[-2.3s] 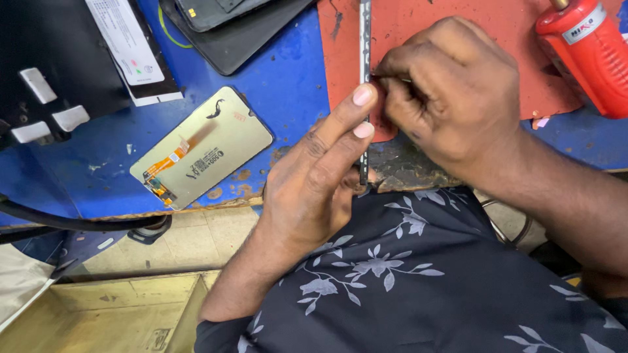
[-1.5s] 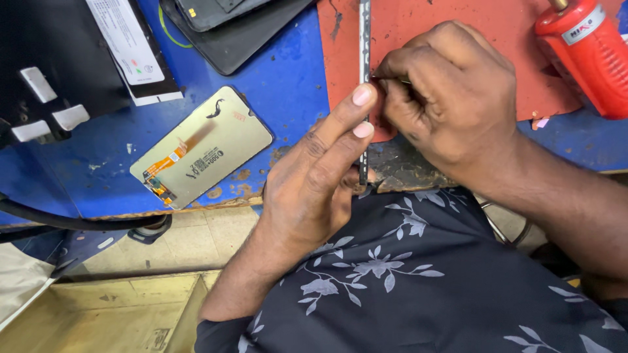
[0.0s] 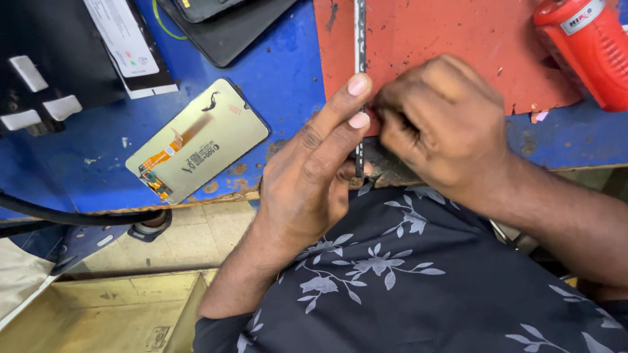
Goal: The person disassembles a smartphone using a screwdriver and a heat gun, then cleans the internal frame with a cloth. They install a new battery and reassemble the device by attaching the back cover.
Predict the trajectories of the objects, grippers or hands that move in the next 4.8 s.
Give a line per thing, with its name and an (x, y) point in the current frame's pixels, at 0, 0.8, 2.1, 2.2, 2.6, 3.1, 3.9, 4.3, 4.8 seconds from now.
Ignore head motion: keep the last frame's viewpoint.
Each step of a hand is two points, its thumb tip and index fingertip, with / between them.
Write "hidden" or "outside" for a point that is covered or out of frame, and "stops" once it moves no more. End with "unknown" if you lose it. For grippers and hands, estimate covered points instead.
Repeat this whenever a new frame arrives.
black perforated phone frame: (360, 64) (359, 63) (356, 63) (356, 63) (364, 32) stops
left hand: (351, 149)/(355, 122) (346, 150)/(352, 124) (341, 145)/(350, 121) (345, 145)/(349, 120) (336, 133)/(357, 91) (360, 130)/(366, 94) (350, 118)/(369, 93) (352, 120)/(369, 89) (343, 122)/(367, 92)
right hand: (380, 108)/(386, 95) (379, 111)/(386, 99) (383, 145)/(381, 130) (384, 127)/(387, 115) (392, 100)/(397, 89) (384, 99)/(393, 87) (385, 121)/(390, 108) (384, 112)/(391, 101) (383, 112)/(390, 100)

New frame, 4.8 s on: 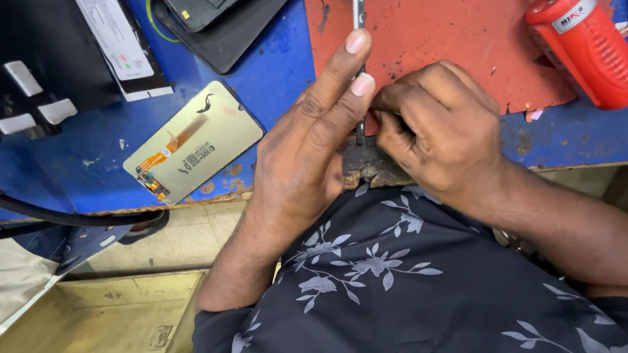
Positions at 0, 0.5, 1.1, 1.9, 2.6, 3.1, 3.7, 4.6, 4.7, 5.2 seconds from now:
black perforated phone frame: (359, 31) (362, 32) (344, 41) (301, 55) (335, 69) (335, 70) (330, 69) (318, 62) stops
red rotary glue remover tool: (582, 48) (582, 48) (582, 48) (564, 58) (504, 109) (494, 118) (468, 142) (447, 163) (446, 161) (437, 169)
small razor blade piece: hidden hidden (418, 94) (408, 118) stops
left hand: (338, 122)/(361, 91) (343, 117)/(367, 88) (354, 125)/(332, 74) (301, 117)/(279, 85) (300, 112)/(296, 73) (302, 114)/(296, 73) (302, 112)/(290, 76) (296, 107)/(281, 73) stops
right hand: (378, 112)/(384, 100) (379, 111)/(389, 100) (427, 105)/(434, 87) (538, 90)/(587, 34) (468, 112)/(512, 85) (468, 124)/(511, 93) (441, 141)/(476, 117) (429, 156)/(455, 138) (430, 157)/(455, 139) (419, 163)/(444, 143)

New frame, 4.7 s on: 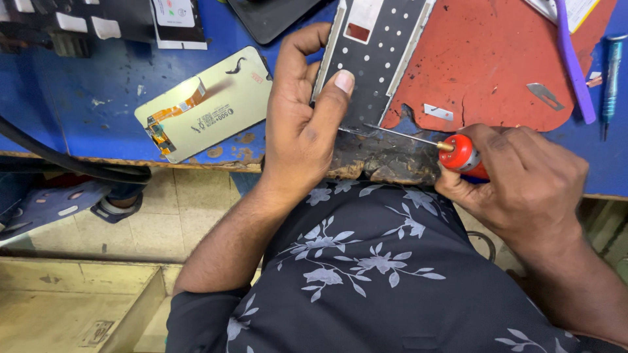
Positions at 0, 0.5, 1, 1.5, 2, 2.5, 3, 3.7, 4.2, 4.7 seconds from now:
black perforated phone frame: (375, 39) (372, 40) (380, 41) (376, 41) (376, 41) (377, 41) (390, 65) (403, 93) (395, 99) (379, 108)
red rotary glue remover tool: (465, 157) (456, 163) (451, 163) (460, 160) (461, 160) (473, 160) (539, 133) (536, 129) (529, 131) (543, 123)
left hand: (345, 79)/(338, 44) (343, 79)/(334, 44) (348, 81)/(340, 47) (345, 79)/(339, 45) (347, 81)/(339, 46) (346, 82)/(336, 46) (343, 123)/(341, 29) (354, 130)/(376, 51) (348, 140)/(363, 49) (329, 148)/(338, 71)
right hand: (448, 154)/(476, 138) (437, 158)/(466, 140) (433, 165)/(460, 142) (437, 162)/(468, 141) (444, 158)/(470, 143) (448, 162)/(484, 140) (502, 139)/(546, 112) (491, 124)/(543, 94) (502, 120)/(542, 97) (521, 116)/(559, 92)

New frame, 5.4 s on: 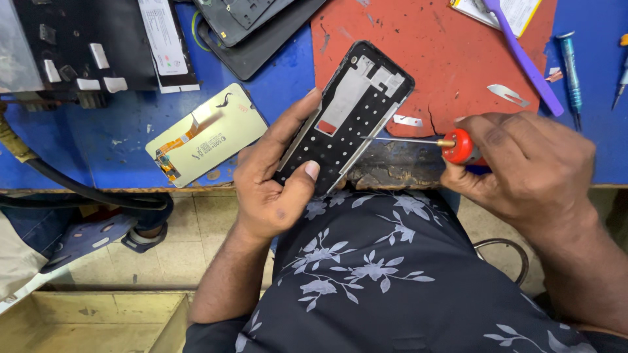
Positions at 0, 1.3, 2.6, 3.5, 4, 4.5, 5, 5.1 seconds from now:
black perforated phone frame: (344, 127) (371, 125) (362, 131) (352, 177) (347, 170) (342, 169) (348, 177) (346, 173)
red rotary glue remover tool: (464, 148) (493, 126) (518, 122) (506, 132) (501, 145) (506, 147) (507, 141) (507, 148)
left hand: (307, 167)/(306, 104) (336, 166)/(330, 101) (329, 168)/(322, 103) (299, 182)/(332, 138) (294, 178)/(326, 132) (291, 176)/(320, 131) (297, 182)/(329, 139) (294, 178)/(325, 135)
right hand: (445, 154)/(472, 128) (476, 133)/(504, 102) (480, 129)/(522, 104) (485, 129)/(509, 107) (486, 137)/(502, 119) (493, 139)/(509, 123) (492, 133)/(506, 115) (495, 143)/(507, 125)

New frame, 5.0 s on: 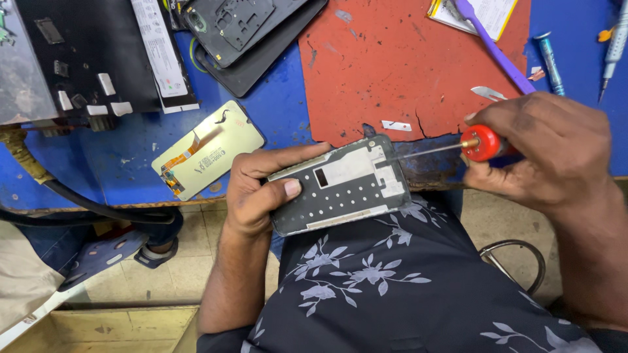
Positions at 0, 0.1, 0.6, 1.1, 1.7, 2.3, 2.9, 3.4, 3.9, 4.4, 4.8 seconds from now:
black perforated phone frame: (338, 185) (335, 182) (348, 141) (353, 148) (357, 152) (364, 130) (370, 127) (370, 125) (312, 93) (276, 97) (235, 122)
red rotary glue remover tool: (486, 143) (487, 150) (474, 130) (425, 144) (509, 113) (505, 127) (507, 131) (519, 127) (543, 105) (510, 110) (406, 130)
steel scalpel blade: (491, 94) (491, 94) (491, 94) (491, 94) (476, 98) (482, 95) (482, 99) (484, 100) (488, 89) (495, 49) (495, 49)
left hand: (289, 191)/(318, 151) (287, 188)/(315, 147) (318, 167)/(302, 105) (325, 170)/(302, 104) (343, 151)/(343, 112) (352, 165)/(326, 100) (355, 165)/(325, 90) (356, 160)/(326, 85) (289, 144)/(205, 77) (243, 126)/(162, 63) (184, 149)/(113, 88)
right hand: (473, 137)/(482, 119) (476, 146)/(484, 128) (452, 136)/(477, 111) (411, 155)/(427, 127) (487, 123)/(506, 102) (489, 134)/(505, 107) (494, 128)/(506, 107) (504, 133)/(517, 105) (578, 98)/(548, 83) (476, 124)/(511, 87) (394, 132)/(403, 106)

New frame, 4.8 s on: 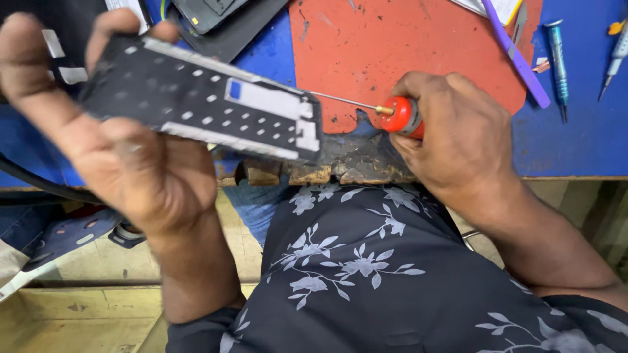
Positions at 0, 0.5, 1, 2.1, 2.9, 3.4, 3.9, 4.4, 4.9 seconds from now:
black perforated phone frame: (206, 100) (200, 137) (290, 100) (371, 69) (390, 71) (390, 64) (386, 63) stops
red rotary glue remover tool: (404, 117) (417, 67) hidden (502, 109) (474, 114) (437, 118) (417, 121) (446, 114) (403, 124)
left hand: (136, 134)/(33, 46) (141, 175)/(44, 80) (285, 48)/(291, 14) (351, 76)/(379, 27) (368, 74)/(394, 28) (372, 65)/(360, 35) (370, 54)/(349, 36) (369, 51)/(341, 38) (372, 52)/(343, 38)
right hand: (390, 119)/(405, 90) (399, 90)/(414, 35) (475, 24)/outside (491, 115)/(496, 86) (476, 114)/(470, 85) (444, 123)/(433, 91) (423, 126)/(416, 92) (450, 117)/(436, 91) (413, 126)/(399, 95)

